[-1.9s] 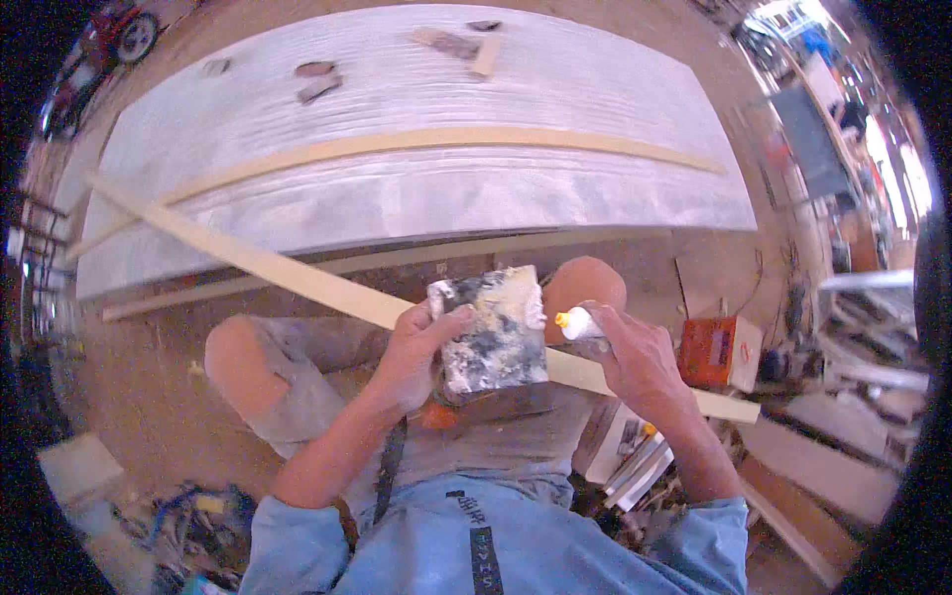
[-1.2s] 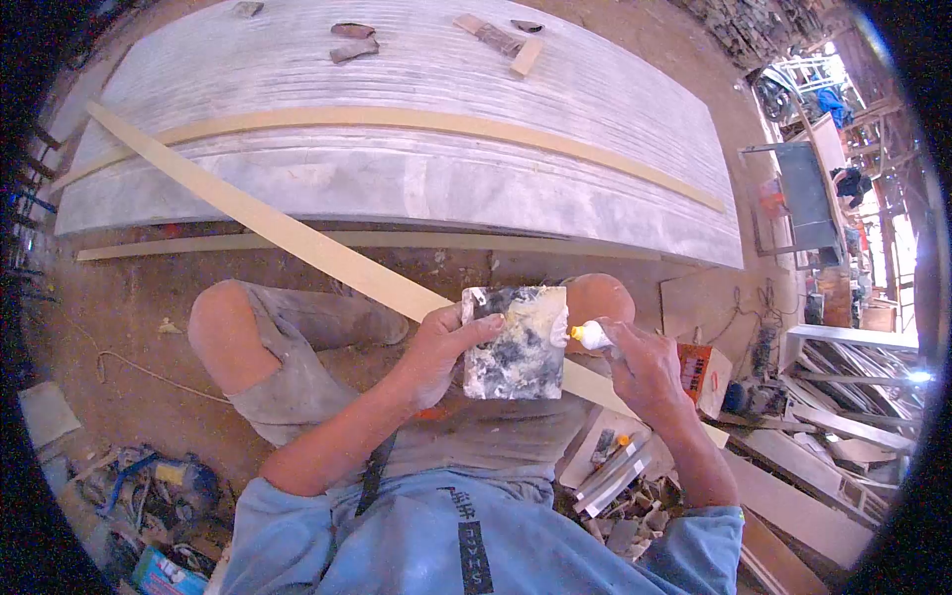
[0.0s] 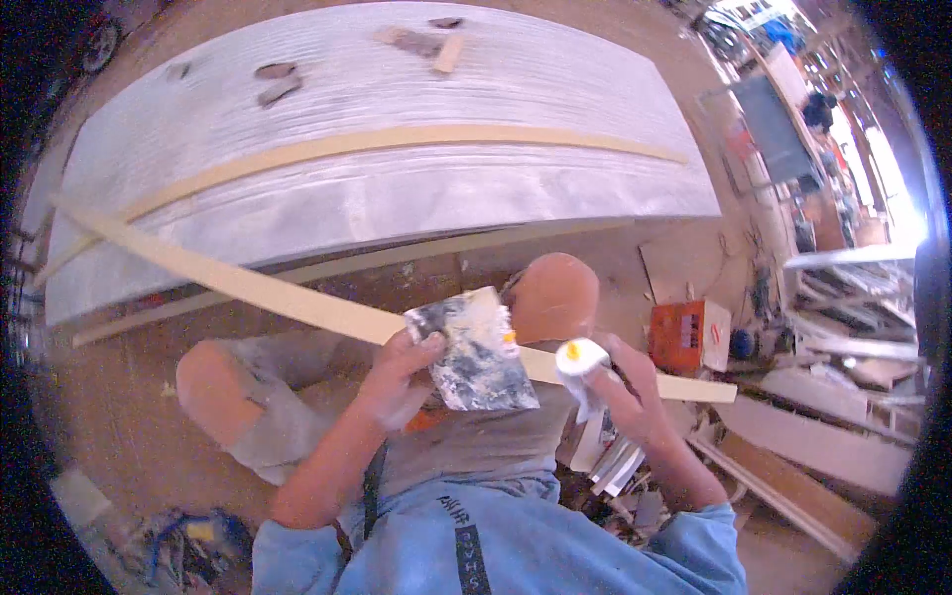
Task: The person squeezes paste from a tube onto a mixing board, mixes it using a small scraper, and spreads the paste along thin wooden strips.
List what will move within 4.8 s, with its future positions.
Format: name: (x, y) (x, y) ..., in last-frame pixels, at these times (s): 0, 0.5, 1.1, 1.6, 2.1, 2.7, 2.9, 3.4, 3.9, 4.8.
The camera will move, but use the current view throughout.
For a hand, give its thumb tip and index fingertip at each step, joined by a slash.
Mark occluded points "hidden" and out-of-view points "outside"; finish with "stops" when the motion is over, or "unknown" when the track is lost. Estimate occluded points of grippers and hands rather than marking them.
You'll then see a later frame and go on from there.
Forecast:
paste-stained square mixing board: (473, 351) (454, 334) (441, 331) (425, 330) (411, 335) (490, 313) (540, 320) (593, 424) (598, 430) (474, 301)
white tube with yellow nozzle: (583, 366) (607, 429) (630, 435) stops
small dark scraper: hidden (619, 409) (628, 412) (549, 291) (547, 292) (559, 307) (596, 328) (651, 452) (659, 416) (577, 343)
left hand: (440, 338)/(457, 318) (418, 319)/(422, 289) (422, 320)/(406, 287) (413, 327)/(399, 290) (396, 323)/(376, 292) (473, 302)/(459, 270) (522, 310)/(516, 286) (579, 417)/(579, 405) (577, 417)/(584, 402) (463, 353)/(438, 290)
right hand: (584, 376)/(583, 349) (602, 439)/(607, 431) (622, 414)/(630, 407) (562, 284)/(550, 281) (547, 289)/(552, 289) (560, 322)/(561, 311) (599, 343)/(601, 334) (649, 463)/(655, 448) (670, 433)/(674, 405) (577, 397)/(609, 321)

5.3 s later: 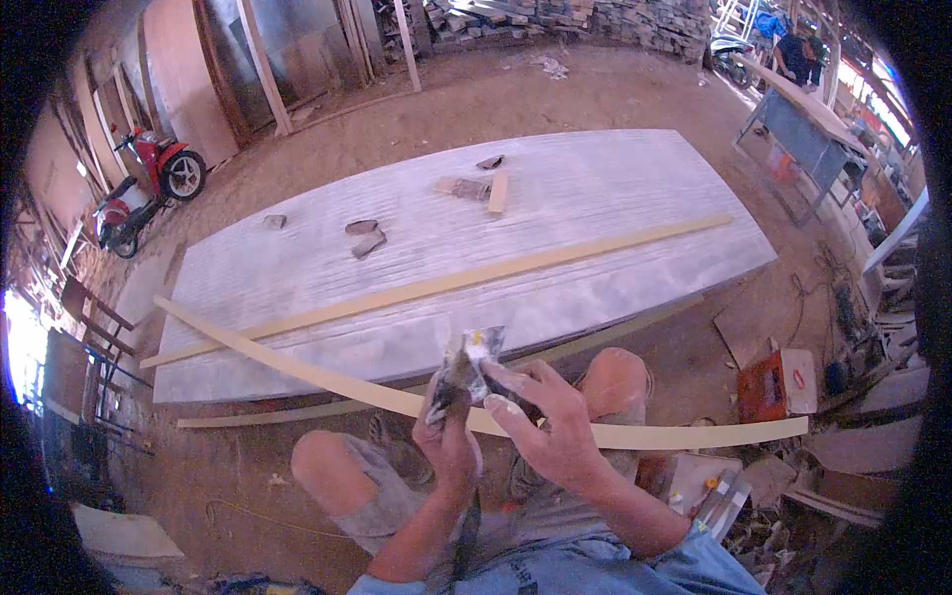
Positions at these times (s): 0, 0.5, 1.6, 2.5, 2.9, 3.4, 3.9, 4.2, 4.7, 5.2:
paste-stained square mixing board: (463, 372) (459, 380) (404, 364) (425, 391) (423, 385) (420, 388) (434, 389) (433, 389) (438, 392) (425, 388)
small dark scraper: (501, 384) (518, 359) (442, 377) (469, 360) (478, 379) (471, 392) (485, 401) (486, 405) (492, 392) (476, 402)
left hand: (469, 398)/(454, 372) (432, 386)/(439, 367) (403, 389)/(388, 363) (400, 395)/(407, 373) (405, 374)/(411, 364) (407, 373)/(412, 366) (425, 378)/(427, 370) (419, 374)/(424, 368) (427, 381)/(428, 376) (412, 377)/(415, 369)
right hand: (507, 401)/(503, 360) (546, 384)/(525, 351) (432, 390)/(429, 361) (499, 378)/(461, 350) (498, 374)/(481, 364) (470, 402)/(459, 387) (478, 404)/(468, 399) (484, 404)/(473, 391) (494, 405)/(487, 399) (490, 401)/(481, 406)

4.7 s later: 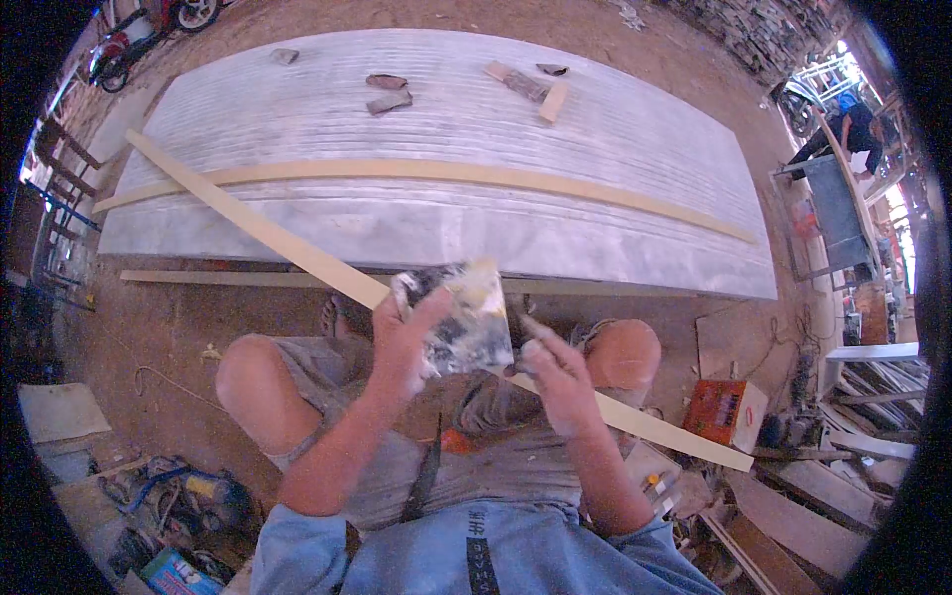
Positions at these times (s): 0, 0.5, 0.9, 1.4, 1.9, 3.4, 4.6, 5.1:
small dark scraper: (519, 333) (506, 346) (517, 328) (515, 327) (499, 333) (502, 304) (523, 310) (496, 327)
left hand: (448, 299)/(447, 290) (433, 291)/(436, 279) (458, 309)/(467, 300) (436, 292)/(452, 293) (439, 297)/(453, 287) (440, 302)/(446, 281) (424, 289)/(442, 285) (419, 291)/(430, 276)
right hand: (520, 352)/(507, 337) (526, 350)/(508, 352) (540, 323)/(525, 328) (524, 355)/(506, 325) (502, 357)/(489, 327) (509, 323)/(495, 294) (529, 329)/(515, 299) (489, 353)/(487, 319)

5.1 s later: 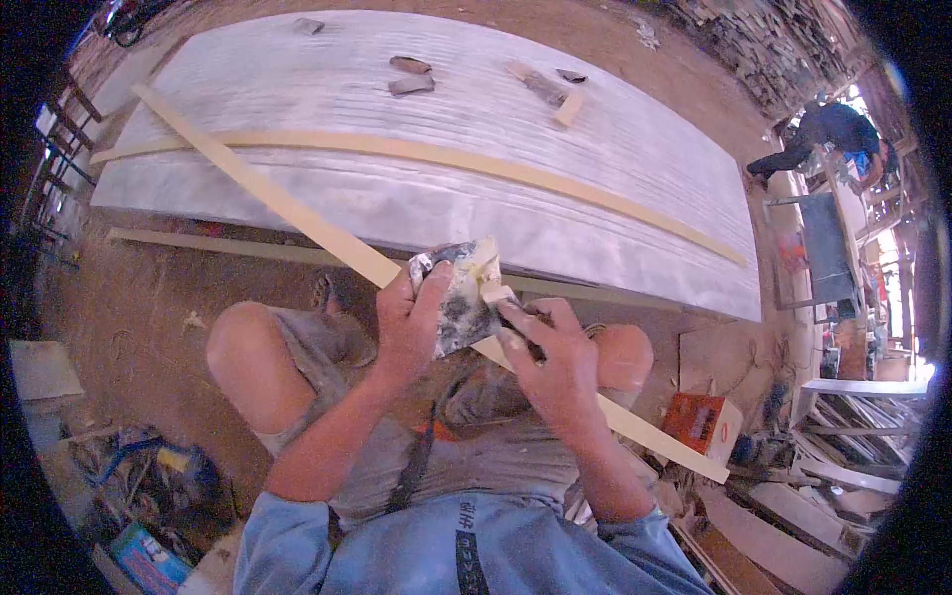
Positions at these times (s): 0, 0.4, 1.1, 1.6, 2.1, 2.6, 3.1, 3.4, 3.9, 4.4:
paste-stained square mixing board: (460, 295) (469, 295) (467, 317) (469, 309) (464, 305) (470, 309) (467, 272) (469, 272) (465, 278) (468, 305)
small dark scraper: (513, 314) (527, 305) (539, 317) (522, 302) (518, 335) (532, 299) (527, 298) (525, 297) (519, 306) (528, 303)
left hand: (442, 269)/(452, 257) (455, 277)/(462, 256) (443, 279)/(460, 280) (460, 292)/(466, 274) (453, 281)/(458, 271) (446, 268)/(461, 267) (454, 271)/(447, 237) (452, 279)/(449, 243) (451, 281)/(448, 248) (449, 279)/(463, 274)
right hand: (505, 338)/(506, 305) (514, 325)/(516, 296) (537, 331)/(530, 304) (522, 316)/(519, 282) (522, 354)/(514, 329) (542, 322)/(528, 292) (516, 314)/(522, 279) (512, 308)/(515, 276) (524, 327)/(523, 291) (532, 328)/(524, 291)

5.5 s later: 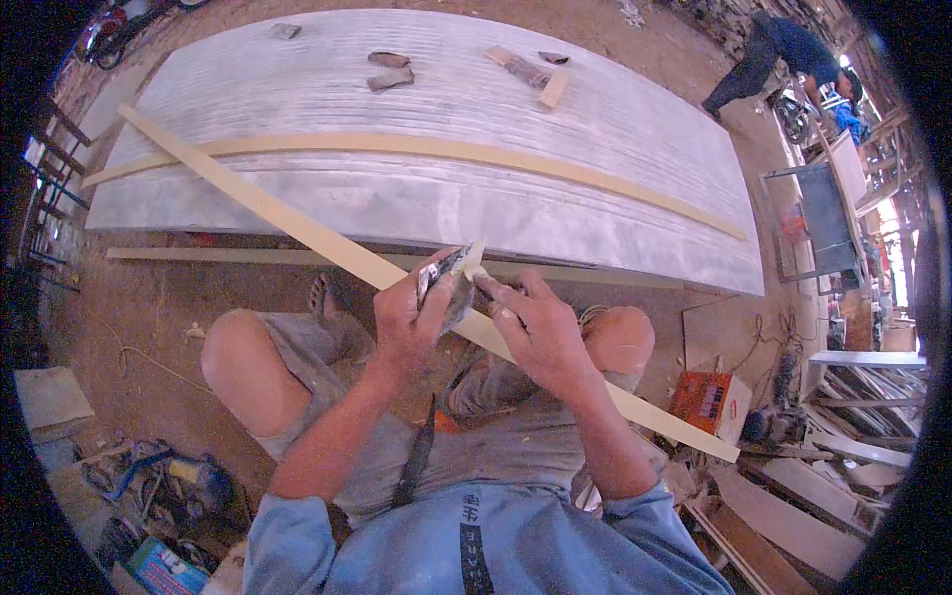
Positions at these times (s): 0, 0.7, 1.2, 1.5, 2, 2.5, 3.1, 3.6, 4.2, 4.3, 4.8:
paste-stained square mixing board: (449, 283) (457, 300) (449, 282) (445, 279) (452, 279) (462, 298) (457, 279) (466, 300) (469, 307) stops
small dark scraper: (492, 290) (518, 296) (548, 300) (487, 300) (495, 293) (520, 288) (522, 322) (506, 306) (533, 304) (528, 299) (533, 308)
left hand: (446, 278)/(451, 252) (440, 267)/(453, 265) (429, 261)/(438, 255) (435, 266)/(437, 260) (445, 273)/(445, 248) (442, 269)/(455, 264) (432, 262)/(440, 250) (450, 290)/(454, 261) (450, 278)/(463, 277) stops
right hand: (504, 310)/(490, 282) (531, 324)/(505, 290) (543, 309)/(544, 277) (497, 318)/(497, 281) (500, 311)/(501, 276) (520, 316)/(512, 271) (547, 327)/(526, 321) (521, 308)/(504, 319) (544, 319)/(530, 291) (541, 317)/(522, 288) (554, 288)/(531, 299)

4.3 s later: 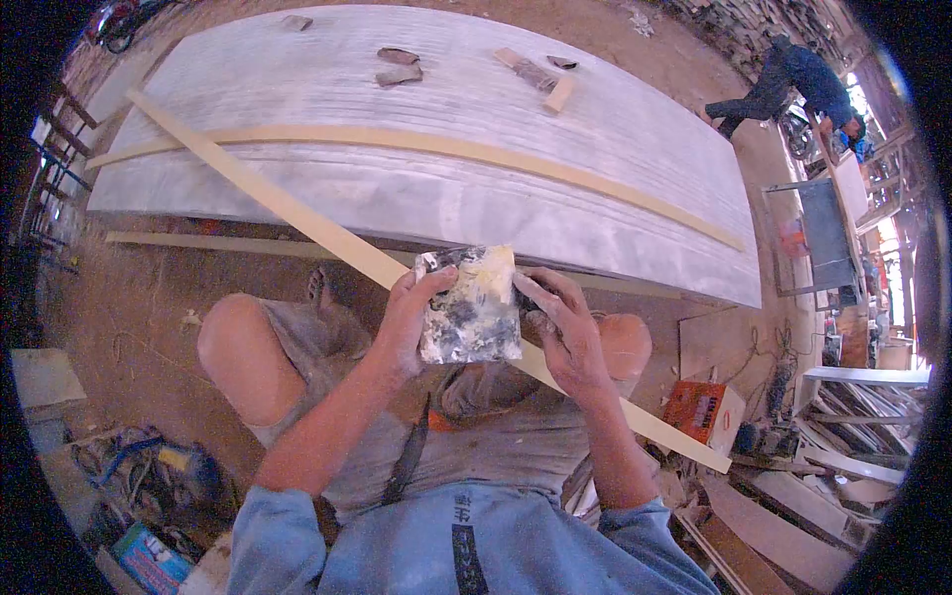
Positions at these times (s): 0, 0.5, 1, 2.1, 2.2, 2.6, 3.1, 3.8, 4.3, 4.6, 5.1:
paste-stained square mixing board: (469, 303) (473, 309) (459, 292) (474, 301) (482, 310) (468, 303) (471, 300) (459, 276) (458, 276) (459, 291) (462, 303)
small dark scraper: (528, 296) (533, 305) (549, 318) (508, 320) (505, 313) (536, 294) (533, 289) (501, 293) (503, 302) (533, 291) (530, 304)
left hand: (454, 273)/(466, 273) (459, 270)/(468, 271) (432, 266)/(441, 262) (455, 278)/(468, 275) (467, 286)/(476, 279) (454, 264)/(466, 271) (452, 263)/(465, 261) (453, 268)/(451, 244) (461, 274)/(460, 252) (440, 258)/(449, 255) (444, 271)/(454, 264)
right hand: (540, 314)/(523, 285) (554, 286)/(531, 296) (557, 324)/(543, 328) (521, 324)/(512, 332) (521, 314)/(511, 323) (555, 303)/(543, 284) (538, 294)/(535, 256) (492, 307)/(499, 275) (491, 313)/(494, 286) (542, 313)/(537, 270) (535, 319)/(522, 288)

